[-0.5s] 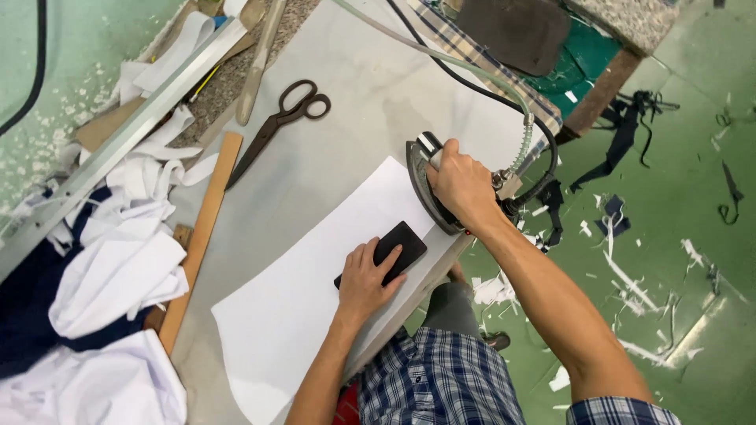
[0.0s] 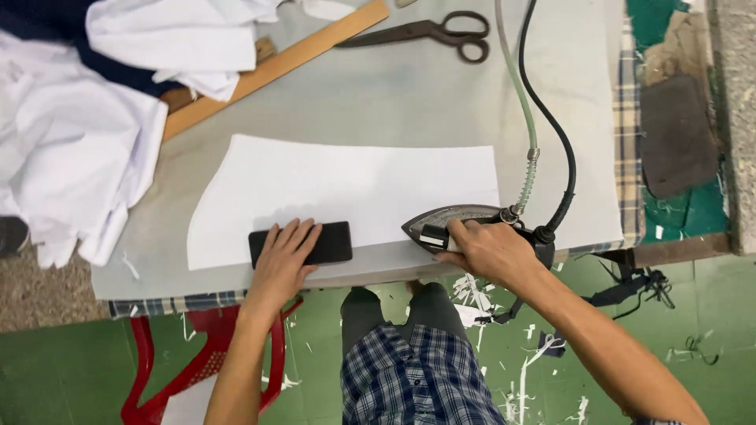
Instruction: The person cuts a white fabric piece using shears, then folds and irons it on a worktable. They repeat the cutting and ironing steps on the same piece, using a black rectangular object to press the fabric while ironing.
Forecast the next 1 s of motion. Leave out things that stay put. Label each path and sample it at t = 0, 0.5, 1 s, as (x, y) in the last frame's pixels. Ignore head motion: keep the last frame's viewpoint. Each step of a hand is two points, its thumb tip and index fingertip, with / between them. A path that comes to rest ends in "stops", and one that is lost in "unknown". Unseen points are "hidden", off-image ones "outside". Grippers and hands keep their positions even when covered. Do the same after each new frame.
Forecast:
steam iron: (470, 233) (373, 243) (265, 216)
black rectangular block: (300, 244) (229, 258) (200, 255)
left hand: (314, 266)/(322, 226) (250, 276)/(244, 236) (225, 254)/(195, 236)
right hand: (442, 255)/(457, 235) (346, 269)/(359, 247) (219, 210)/(245, 197)

